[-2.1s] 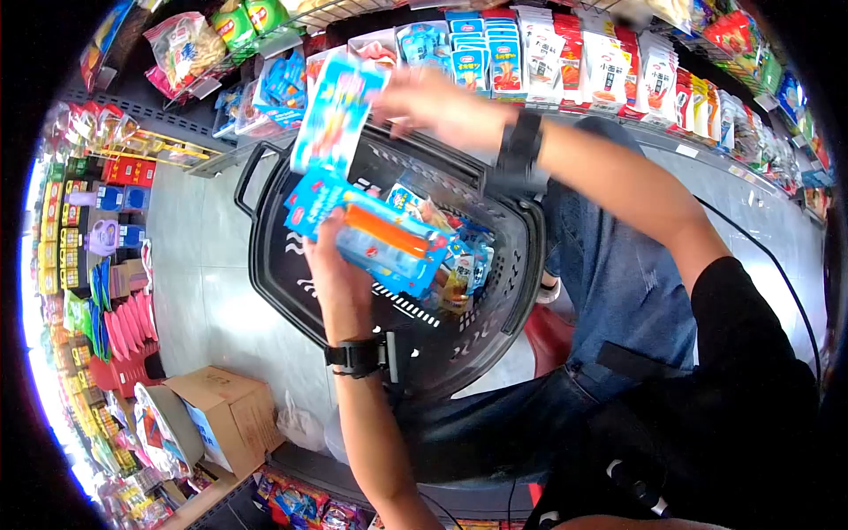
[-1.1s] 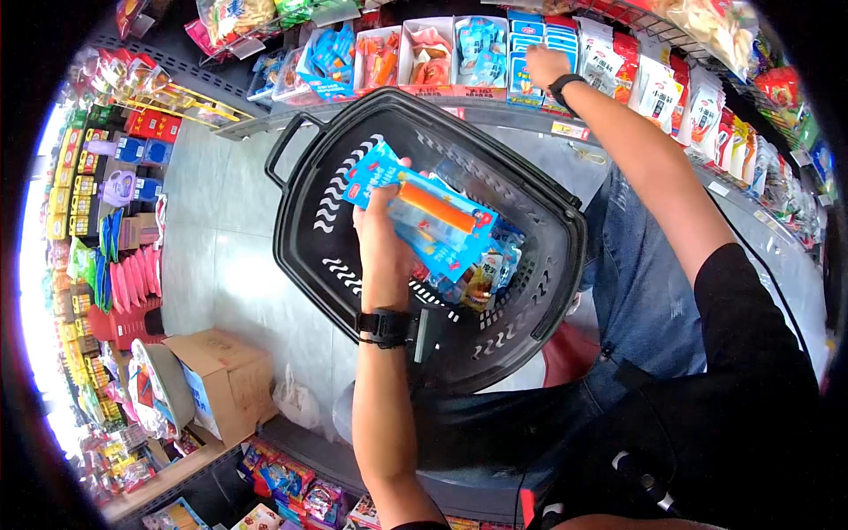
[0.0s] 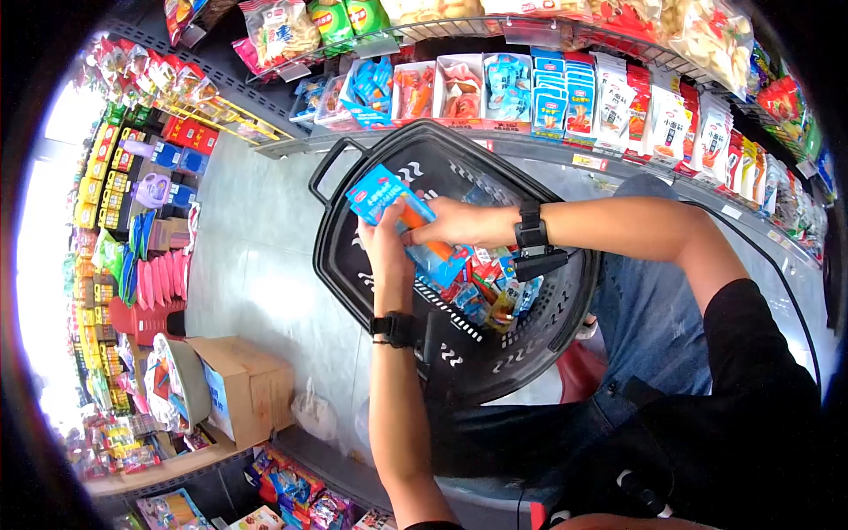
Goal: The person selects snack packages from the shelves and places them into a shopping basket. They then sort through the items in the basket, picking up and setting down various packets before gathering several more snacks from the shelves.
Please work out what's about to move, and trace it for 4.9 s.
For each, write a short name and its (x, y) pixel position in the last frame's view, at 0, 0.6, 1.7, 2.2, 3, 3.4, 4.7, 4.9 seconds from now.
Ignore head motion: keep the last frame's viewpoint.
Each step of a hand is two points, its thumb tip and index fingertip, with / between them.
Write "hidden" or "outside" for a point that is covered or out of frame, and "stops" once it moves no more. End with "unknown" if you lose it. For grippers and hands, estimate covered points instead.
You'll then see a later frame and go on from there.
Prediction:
blue packs with orange snack stick: (404, 223) (401, 231) (378, 82) hidden hidden hidden hidden hidden
left hand: (399, 200)/(394, 186) (403, 225)/(389, 206) (373, 265)/(374, 244) unknown
right hand: (407, 242)/(411, 242) (411, 254)/(399, 243) (375, 106)/(384, 95) unknown

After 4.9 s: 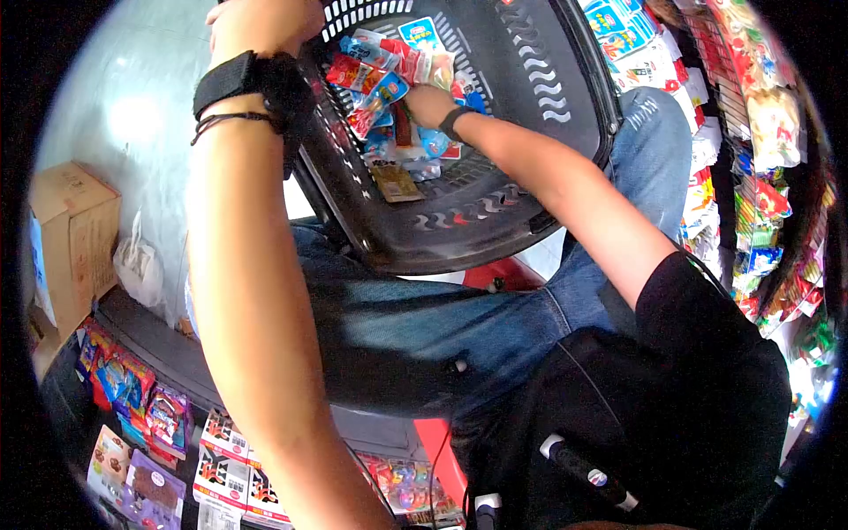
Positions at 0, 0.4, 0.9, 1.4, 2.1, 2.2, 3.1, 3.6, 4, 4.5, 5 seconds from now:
red snack packets: (408, 61) (408, 61) (396, 48) (449, 21) (491, 22) (497, 24) outside outside outside hidden (691, 177)
blue and red snack packet: (378, 103) (401, 123) stops
left hand: (290, 18)/(281, 15) (287, 15)/(275, 13) (285, 0)/(269, 14) outside outside outside outside outside outside unknown
right hand: (415, 112)/(408, 102) (416, 98)/(417, 93) (354, 64)/(364, 54) outside outside outside outside outside (478, 21)/(459, 14) unknown

